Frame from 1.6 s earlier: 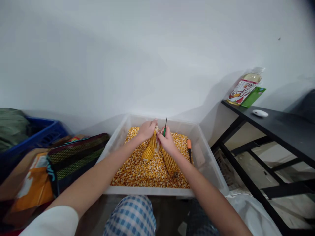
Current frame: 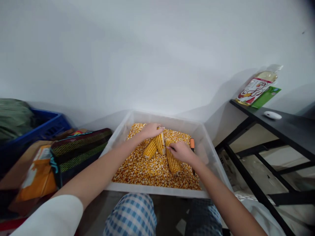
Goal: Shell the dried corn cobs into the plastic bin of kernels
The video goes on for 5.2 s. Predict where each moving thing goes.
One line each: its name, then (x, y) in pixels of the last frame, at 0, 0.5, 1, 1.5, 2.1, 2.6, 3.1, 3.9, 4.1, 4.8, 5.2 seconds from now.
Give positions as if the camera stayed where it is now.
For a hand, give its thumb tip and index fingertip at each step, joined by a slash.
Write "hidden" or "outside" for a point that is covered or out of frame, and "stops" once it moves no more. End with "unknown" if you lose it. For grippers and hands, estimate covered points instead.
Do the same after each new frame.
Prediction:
partly shelled corn cob: (160, 142) (160, 142) (161, 143) (165, 151) (160, 145) (164, 150) (165, 153) (161, 145) (161, 146) stops
left hand: (165, 128)/(160, 131) (165, 129)/(159, 131) (166, 129)/(162, 131) (178, 143)/(172, 142) (165, 130)/(160, 132) (175, 139)/(168, 138) (181, 146)/(174, 144) (167, 130)/(161, 133) (167, 131)/(162, 133) (167, 132)/(162, 134) (169, 135)/(164, 136)
right hand: (169, 148)/(172, 151) (170, 148)/(172, 152) (170, 150)/(171, 153) (172, 157)/(173, 161) (169, 151)/(172, 156) (173, 154)/(172, 157) unknown

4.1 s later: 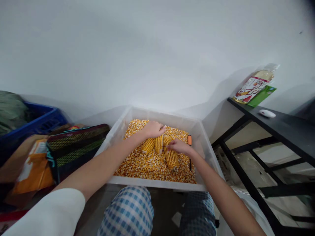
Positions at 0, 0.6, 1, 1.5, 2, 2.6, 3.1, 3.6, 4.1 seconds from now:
partly shelled corn cob: (159, 142) (159, 142) (159, 144) (160, 145) (158, 141) (158, 141) (159, 143) (158, 136) (163, 137)
green-handled screwdriver: hidden hidden hidden hidden (168, 144) (166, 146) (169, 144) (173, 134) (170, 133)
left hand: (165, 128)/(160, 130) (165, 128)/(160, 131) (167, 131)/(162, 133) (169, 133)/(163, 134) (162, 126)/(158, 130) (162, 126)/(158, 129) (167, 130)/(161, 132) (157, 120)/(155, 126) (159, 120)/(159, 127)
right hand: (167, 148)/(168, 152) (166, 147)/(167, 152) (166, 149)/(168, 153) (168, 151)/(170, 156) (166, 144)/(169, 149) (166, 146)/(168, 149) (168, 145)/(169, 149) (168, 137)/(172, 139) (164, 136)/(167, 139)

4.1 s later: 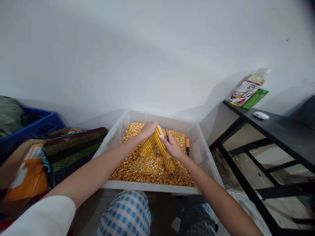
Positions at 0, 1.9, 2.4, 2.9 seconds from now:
partly shelled corn cob: (161, 140) (168, 150) (166, 149) (163, 145)
left hand: (157, 123)/(157, 130) (164, 127)/(164, 138) (166, 126)/(166, 137) (160, 120)/(162, 129)
right hand: (161, 139)/(165, 142) (171, 131)/(164, 136) unknown

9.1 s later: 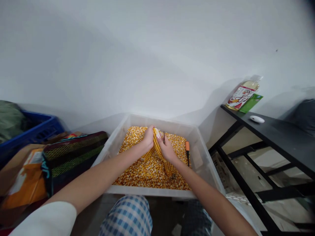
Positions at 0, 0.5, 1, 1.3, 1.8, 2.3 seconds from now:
partly shelled corn cob: (158, 144) (156, 138) (170, 144) (171, 148) stops
green-handled screwdriver: (164, 138) (168, 137) (182, 134) (181, 135) (182, 134) (181, 132)
left hand: (155, 127)/(156, 129) (151, 123)/(154, 126) (167, 143)/(167, 143) (170, 150)/(166, 149) (170, 141)/(167, 145) (168, 137)/(162, 145)
right hand: (158, 138)/(158, 142) (158, 137)/(162, 139) (177, 132)/(173, 138) (176, 133)/(174, 140) (176, 131)/(177, 140) (176, 130)/(175, 140)

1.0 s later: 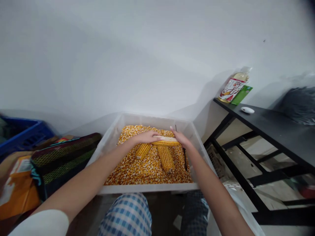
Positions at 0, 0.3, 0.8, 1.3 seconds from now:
left hand: (162, 140)/(162, 140) (165, 147)/(161, 146) (165, 138)/(162, 142) (163, 134)/(157, 142)

